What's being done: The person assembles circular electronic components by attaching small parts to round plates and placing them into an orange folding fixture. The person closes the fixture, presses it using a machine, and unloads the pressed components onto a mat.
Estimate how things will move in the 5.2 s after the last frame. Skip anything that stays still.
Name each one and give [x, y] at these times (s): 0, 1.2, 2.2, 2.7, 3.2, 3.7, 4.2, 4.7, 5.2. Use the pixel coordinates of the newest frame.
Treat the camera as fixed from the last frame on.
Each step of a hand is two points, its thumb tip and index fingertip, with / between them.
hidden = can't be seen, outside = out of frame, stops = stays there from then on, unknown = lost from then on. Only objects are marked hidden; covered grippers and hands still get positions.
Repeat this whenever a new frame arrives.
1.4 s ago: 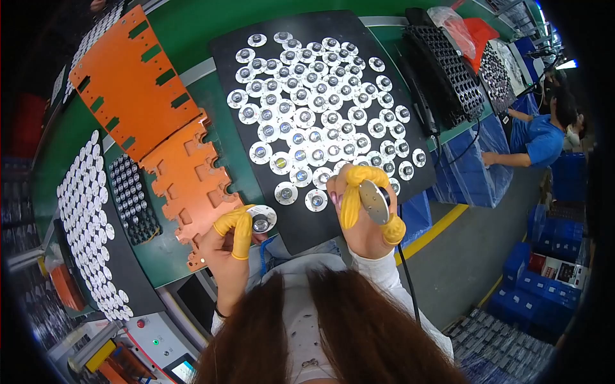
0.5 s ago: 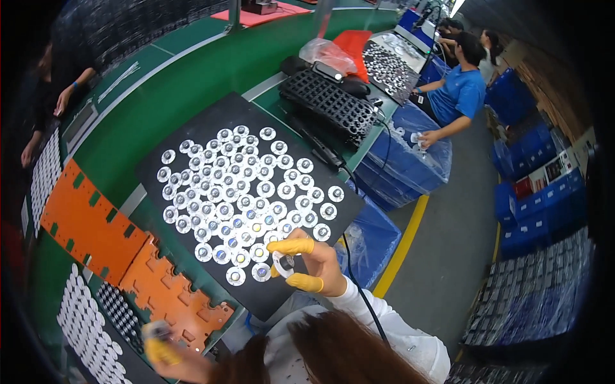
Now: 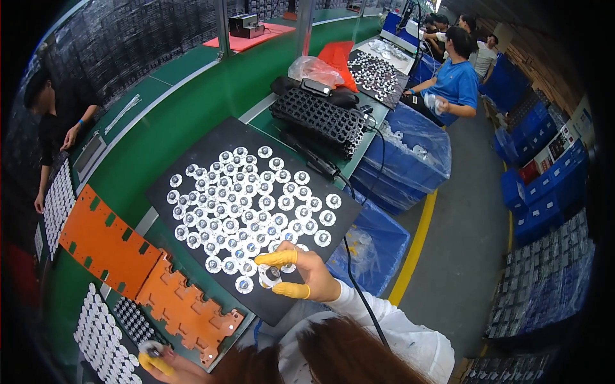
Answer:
white disc with capacitor: [151, 349] [249, 334] [288, 301] [289, 296] [283, 286] [283, 286] [283, 286] [244, 256] [220, 212]
white disc with capacitor: [270, 276] [318, 257] [321, 273] [314, 271] [325, 253] [325, 253] [325, 253] [293, 223] [265, 187]
black mat with assembled discs: [248, 216] [248, 216] [248, 216] [248, 216] [248, 216] [256, 223] [258, 224] [236, 198] [218, 165]
left hand: [148, 355]/[140, 345] [241, 341]/[235, 338] [281, 305]/[271, 303] [293, 313]/[283, 310] [299, 329]/[292, 326] [299, 337]/[298, 333] stops
right hand: [272, 290]/[260, 260] [310, 272]/[317, 246] [324, 283]/[329, 267] [321, 281]/[324, 274] [345, 271]/[343, 267] [322, 277]/[327, 254] [323, 278]/[328, 254] [299, 244]/[297, 229] [269, 204]/[267, 193]

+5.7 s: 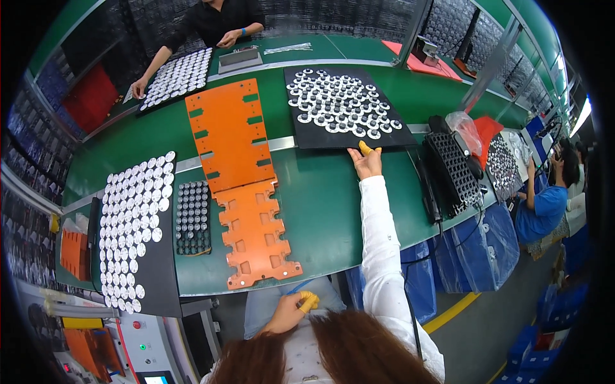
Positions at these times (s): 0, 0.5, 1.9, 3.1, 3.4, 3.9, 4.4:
black mat with assembled discs: [346, 106] [348, 101] [330, 84] [334, 75] [325, 70] [329, 61] [329, 61]
left hand: [314, 301]/[315, 299] [316, 294]/[317, 292] [306, 296]/[308, 292] [307, 291]/[309, 289] [306, 286]/[307, 286] [294, 255]/[293, 248] [298, 277]/[297, 270]
right hand: [365, 146]/[374, 140] [372, 135]/[380, 130] [359, 112]/[356, 114] [359, 103]/[354, 99] [331, 93]/[326, 90] [321, 85]/[320, 85] [331, 98]/[327, 92]

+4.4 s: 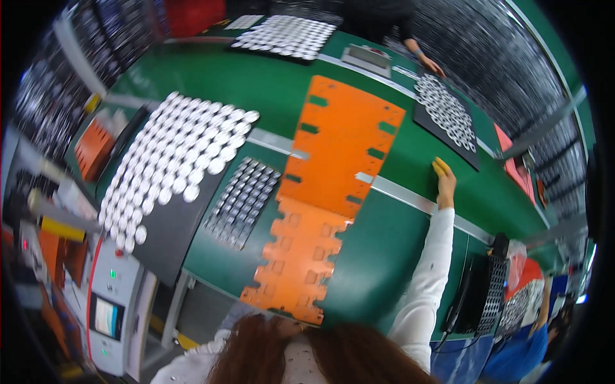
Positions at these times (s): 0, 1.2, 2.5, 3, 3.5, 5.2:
empty black mat: hidden [444, 21] [440, 307] [423, 296] [415, 280] [405, 259]
left hand: [311, 319]/[313, 310] [225, 275]/[231, 270] [226, 270]/[237, 269] [226, 271]/[236, 267] [228, 269]/[240, 268] [321, 357]/[325, 345]
right hand: [439, 166]/[438, 157] [487, 168]/[456, 141] [425, 371]/[432, 357] [403, 344]/[404, 338] [396, 341]/[393, 327] [363, 376]/[346, 344]

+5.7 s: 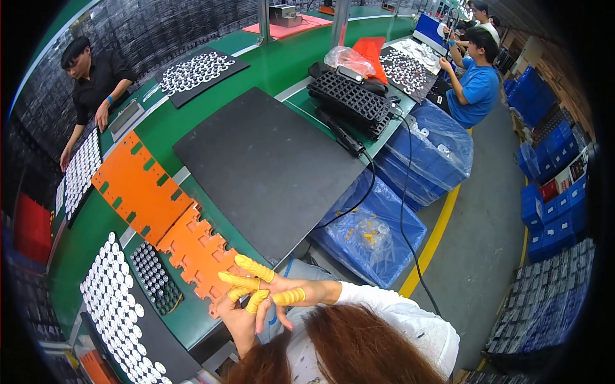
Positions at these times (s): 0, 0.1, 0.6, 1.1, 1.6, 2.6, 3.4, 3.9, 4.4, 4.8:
left hand: [266, 292]/[257, 285] [262, 290]/[253, 284] [258, 288]/[245, 284] [238, 303]/[227, 299] [246, 309]/[235, 304] [216, 301]/[205, 298] [216, 298]/[203, 295] [224, 312]/[216, 308] [229, 321]/[219, 317] [175, 374]/[167, 377]
right hand: [276, 296]/[238, 259] [274, 302]/[238, 256] [258, 294]/[235, 244] [249, 331]/[223, 282] [246, 313]/[226, 288] [209, 289]/[190, 280] [211, 277]/[190, 259] [222, 290]/[206, 265] [213, 320]/[193, 285] [210, 317]/[191, 309]

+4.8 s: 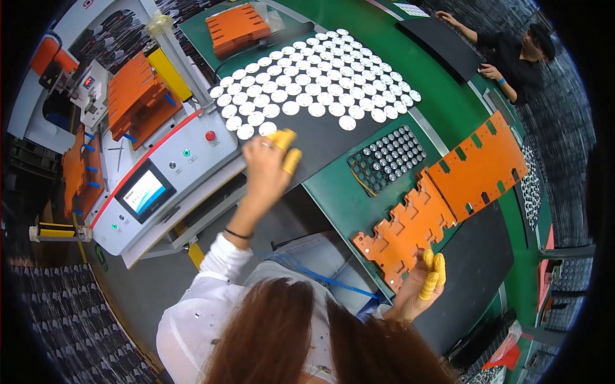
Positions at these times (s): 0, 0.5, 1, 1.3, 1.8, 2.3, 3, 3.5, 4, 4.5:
white round plate: [268, 129] [266, 126] [321, 152] [375, 190] [399, 231] [404, 235] [409, 242] [425, 251] [449, 223] [441, 214]
small black capacitor: hidden hidden [386, 156] [392, 198] [413, 232] [420, 236] [423, 241] [438, 247] hidden hidden
left hand: [300, 157]/[293, 141] [266, 131]/[261, 118] [318, 144]/[326, 132] [378, 184]/[388, 167] [406, 236]/[420, 212] [413, 240]/[423, 218] [420, 239]/[426, 229] [430, 230]/[436, 240] [417, 217]/[419, 216] [389, 188]/[393, 186]
right hand: [434, 273]/[438, 250] [392, 188]/[395, 175] [384, 163]/[389, 151] [389, 206]/[404, 188] [410, 238]/[422, 227] [417, 244]/[425, 235] [422, 247]/[432, 240] [433, 250]/[446, 242] [457, 222]/[460, 223] [448, 214]/[453, 217]

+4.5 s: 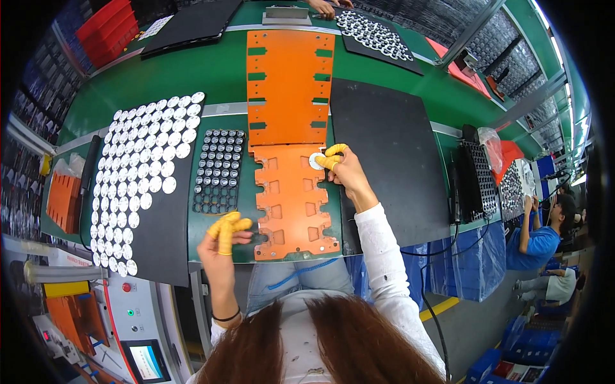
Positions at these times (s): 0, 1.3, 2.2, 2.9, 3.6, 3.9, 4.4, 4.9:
white round plate: [146, 201] [145, 193] [173, 215] [298, 239] [301, 246] [301, 253] [301, 252] [300, 245]
small black capacitor: hidden hidden [209, 199] [313, 237] [301, 251] [297, 251] [299, 254] [297, 241]
left hand: [226, 226]/[231, 214] [147, 197]/[141, 185] [176, 219]/[170, 206] [295, 259]/[289, 217] [291, 258]/[295, 229] [284, 257]/[295, 237] [288, 249]/[301, 242] [280, 233]/[302, 230]
right hand: [318, 159]/[327, 154] [202, 183]/[199, 179] [217, 213]/[215, 193] [312, 248]/[313, 224] [301, 261]/[302, 241] [302, 259]/[301, 242] [307, 256]/[300, 246] [307, 250]/[304, 239]

